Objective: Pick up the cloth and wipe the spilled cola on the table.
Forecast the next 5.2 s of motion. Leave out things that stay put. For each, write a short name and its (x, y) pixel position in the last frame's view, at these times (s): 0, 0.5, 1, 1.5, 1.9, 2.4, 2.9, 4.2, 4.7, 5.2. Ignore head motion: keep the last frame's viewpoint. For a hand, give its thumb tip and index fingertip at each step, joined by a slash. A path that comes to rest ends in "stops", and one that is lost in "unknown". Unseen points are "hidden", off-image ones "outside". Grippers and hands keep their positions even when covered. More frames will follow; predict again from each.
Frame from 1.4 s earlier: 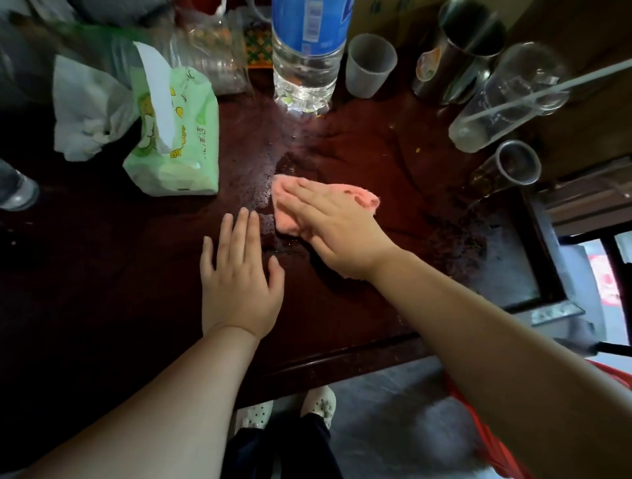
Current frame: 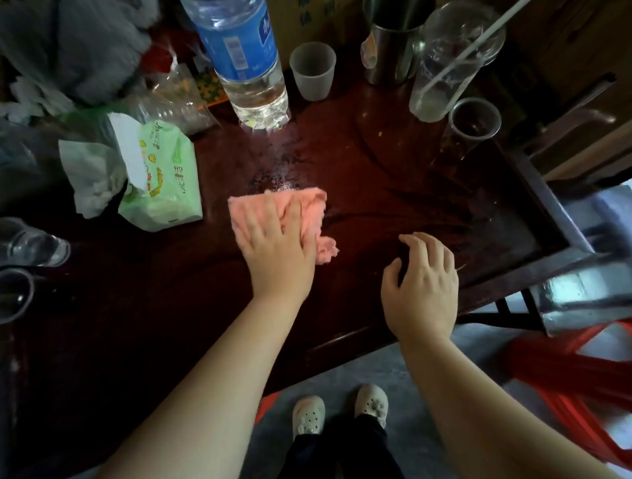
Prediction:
pink cloth: (281, 222) (285, 212) (278, 269) (325, 193) (349, 186) (365, 214) (359, 198) (387, 171) (328, 241) (329, 239)
left hand: (309, 233)/(294, 204) (312, 203)/(293, 180) (296, 272)/(280, 243) (339, 206)/(339, 181) (370, 190)/(359, 169) (328, 253)/(312, 208) (234, 279)/(206, 249) (232, 278)/(206, 247) (239, 289)/(221, 247) (293, 237)/(304, 208)
right hand: (398, 261)/(404, 239) (399, 261)/(403, 241) (398, 261)/(403, 242) (397, 263)/(403, 243) (399, 260)/(406, 239) (396, 255)/(412, 231) (333, 214)/(345, 188) (378, 191)/(380, 157) (342, 250)/(348, 206) (328, 258)/(336, 226)

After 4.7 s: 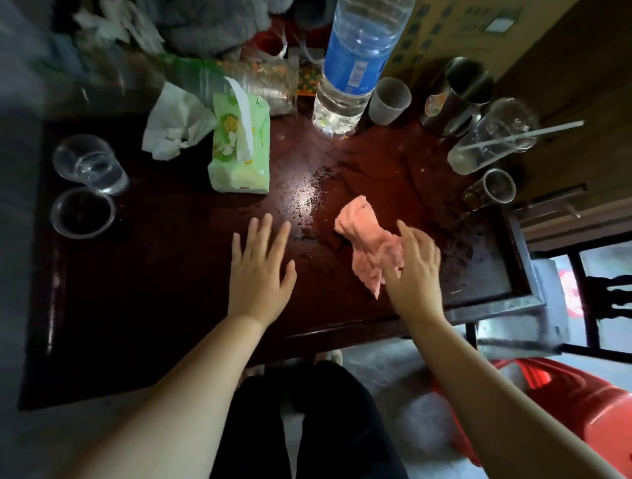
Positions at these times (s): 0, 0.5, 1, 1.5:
pink cloth: (368, 244) (369, 243) (214, 279) (117, 328)
left hand: (289, 264)/(284, 224) (346, 233)/(359, 212) (184, 305)/(184, 275) (75, 361)/(74, 329)
right hand: (384, 254)/(399, 222) (370, 258)/(382, 234) (237, 301)/(217, 265) (142, 342)/(107, 310)

